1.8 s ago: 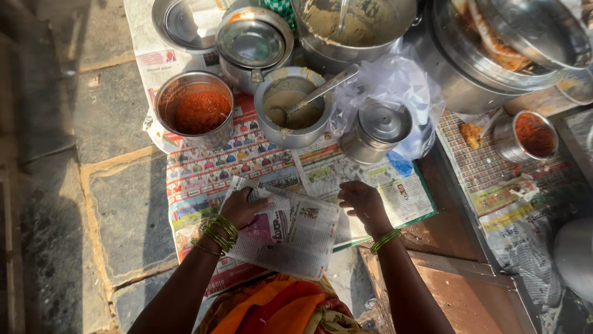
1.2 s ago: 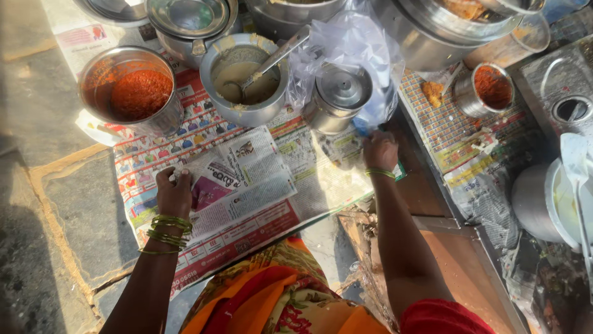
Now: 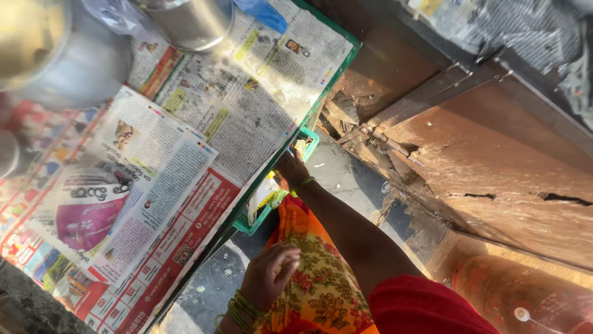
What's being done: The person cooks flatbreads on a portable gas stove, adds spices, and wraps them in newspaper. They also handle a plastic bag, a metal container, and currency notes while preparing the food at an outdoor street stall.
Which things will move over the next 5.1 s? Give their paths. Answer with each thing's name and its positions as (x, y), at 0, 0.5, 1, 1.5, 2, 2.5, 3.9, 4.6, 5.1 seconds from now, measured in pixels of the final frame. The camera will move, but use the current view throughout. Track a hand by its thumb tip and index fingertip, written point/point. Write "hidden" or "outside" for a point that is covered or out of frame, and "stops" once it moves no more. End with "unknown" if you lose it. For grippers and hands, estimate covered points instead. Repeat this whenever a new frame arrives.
newspaper sheet with purple picture: (122, 186) (122, 186) (122, 186) (122, 186) (122, 186) (170, 177) (157, 161) stops
blue plastic sheet: hidden (410, 238) (361, 124) (165, 157) outside (5, 268) (43, 146) (105, 182) (123, 181)
left hand: (298, 260)/(297, 249) (322, 186)/(346, 187) (287, 146)/(303, 120) (108, 190)/(91, 188) outside outside (76, 244)/(62, 239) (133, 210)/(128, 193) (45, 168)/(62, 162)
right hand: (272, 174)/(264, 159) (446, 237)/(439, 168) (485, 112)/(491, 55) (228, 107)/(225, 105) (135, 150)/(124, 125) (162, 176)/(163, 131) (137, 146)/(123, 150) (134, 163)/(137, 148) (178, 163)/(179, 129)

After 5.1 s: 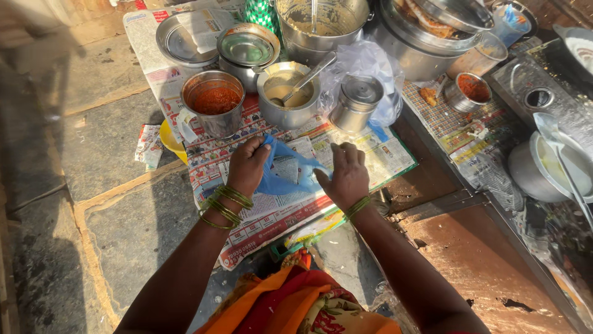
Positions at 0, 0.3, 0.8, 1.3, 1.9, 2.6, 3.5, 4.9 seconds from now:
blue plastic sheet: (289, 171) (295, 170) (376, 254) outside hidden hidden hidden hidden
long steel spatula: (565, 167) (565, 167) (565, 167) (565, 167) (565, 167) outside outside outside
left hand: (268, 148)/(272, 149) (292, 145)/(289, 136) (379, 201)/(385, 170) (460, 208)/(454, 200) (469, 182)/(462, 176) (507, 122)/(502, 107) (464, 112)/(467, 91) (478, 115)/(465, 91)
right hand: (318, 176)/(328, 161) (322, 165)/(324, 169) (421, 269)/(416, 265) outside outside (547, 233)/(579, 204) outside outside

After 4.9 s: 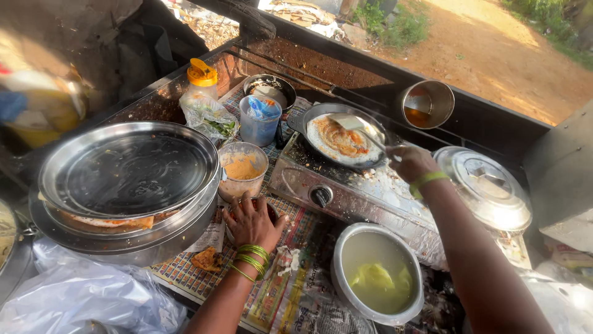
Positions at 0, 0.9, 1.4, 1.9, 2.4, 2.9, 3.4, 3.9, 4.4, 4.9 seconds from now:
long steel spatula: (369, 137) (460, 121) (460, 113) (370, 143) (383, 168) (389, 279) (377, 270) stops
left hand: (284, 218)/(259, 197) (301, 197)/(290, 175) (302, 206)/(304, 171) (299, 189)/(305, 169) (299, 206)/(294, 181) (255, 227)/(238, 202) (270, 211)/(234, 177) (261, 220)/(234, 183) (283, 220)/(259, 187) (278, 218)/(264, 192)
right hand: (392, 164)/(391, 153) (493, 144)/(487, 142) (508, 130)/(488, 124) (402, 169)/(396, 154) (419, 206)/(415, 185) outside/(426, 313) (244, 176)/(236, 164) (241, 175)/(236, 174) (352, 92)/(354, 97) (471, 159)/(462, 143)

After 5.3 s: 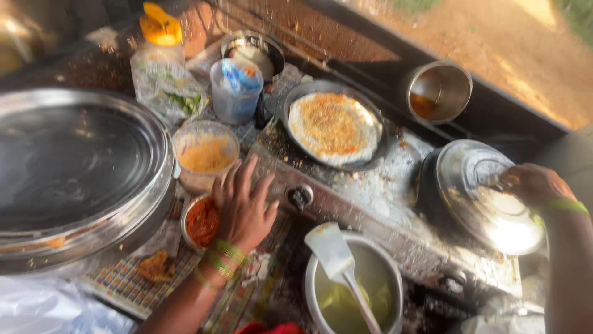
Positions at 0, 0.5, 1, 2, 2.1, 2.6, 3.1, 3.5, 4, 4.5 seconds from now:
long steel spatula: (349, 278) (349, 278) (349, 278) (520, 216) (508, 228) (519, 250) (570, 233) (554, 208) (521, 224) (502, 221)
domed steel pan lid: (489, 195) (339, 117) stops
left hand: (274, 204)/(268, 177) (242, 221)/(234, 201) (244, 239)/(240, 223) (363, 306)/(366, 280) (357, 307)/(359, 280) (360, 294)/(363, 268) (255, 318)/(257, 288) outside/(216, 327) (286, 332)/(292, 291) (319, 315)/(303, 256)
right hand: (501, 186)/(502, 176) (359, 103)/(356, 88) (378, 266)/(375, 259) (518, 241)/(513, 226) (518, 253)/(511, 240) (537, 285)/(524, 258) (586, 261)/(575, 240) (568, 240)/(563, 221) (505, 248)/(502, 226) (478, 242)/(485, 220)

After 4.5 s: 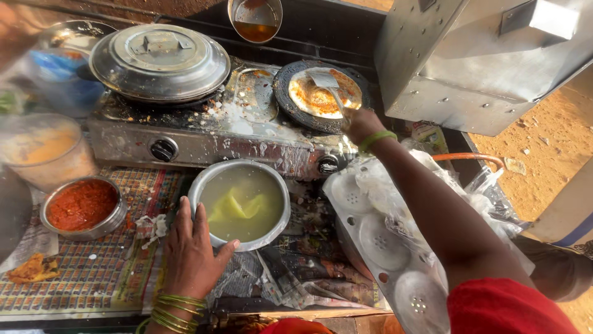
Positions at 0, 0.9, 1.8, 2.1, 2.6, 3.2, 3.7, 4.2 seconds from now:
long steel spatula: (337, 99) (371, 124) (359, 124) (354, 123) hidden hidden (376, 125) (360, 108)
left hand: (235, 244)/(198, 203) (221, 242)/(196, 205) (203, 228)/(157, 194) (124, 216)/(79, 206) (95, 184)/(72, 164) (159, 165)/(119, 150) (213, 144)/(174, 131) (289, 143)/(265, 118)
right hand: (342, 129)/(345, 110) (386, 155)/(387, 137) (303, 123)/(289, 110) (117, 139)/(103, 138) (98, 165)/(104, 165) (288, 42)/(291, 40) (373, 138)/(379, 121) (392, 125)/(388, 122)

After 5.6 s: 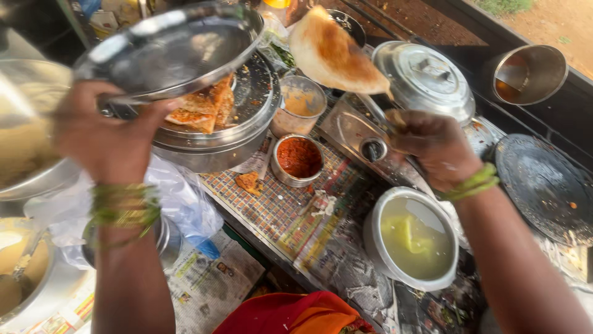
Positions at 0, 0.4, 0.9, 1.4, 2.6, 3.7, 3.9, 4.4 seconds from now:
long steel spatula: (372, 107) (334, 98) (406, 266) stops
dosa with red spice: (335, 54) (236, 83) (236, 83) (236, 83) hidden hidden hidden hidden
large round steel plate: (170, 51) (15, 126) outside outside hidden hidden hidden hidden
steel cash canister: (145, 245) (145, 245) (145, 245) (145, 245) (229, 258) (233, 253) stops
small steel canister lid: (126, 234) (126, 234) (126, 234) (130, 221) (114, 263) (152, 279) (141, 288) (141, 288)
folded purple banknotes: hidden hidden hidden hidden (228, 266) (246, 241) (250, 237) (246, 300)
left hand: (168, 103)/(118, 98) (12, 206)/(18, 204) (148, 213)/(74, 200) (156, 222)/(158, 226) (116, 280)/(117, 279) (163, 293)/(160, 291) (115, 322)/(106, 309) outside
right hand: (393, 143)/(386, 121) (356, 153)/(358, 130) (408, 234)/(408, 225) (420, 223)/(420, 217) (223, 294)/(248, 263) (242, 239)/(252, 238) (257, 244)/(273, 246) (256, 311)/(261, 314)

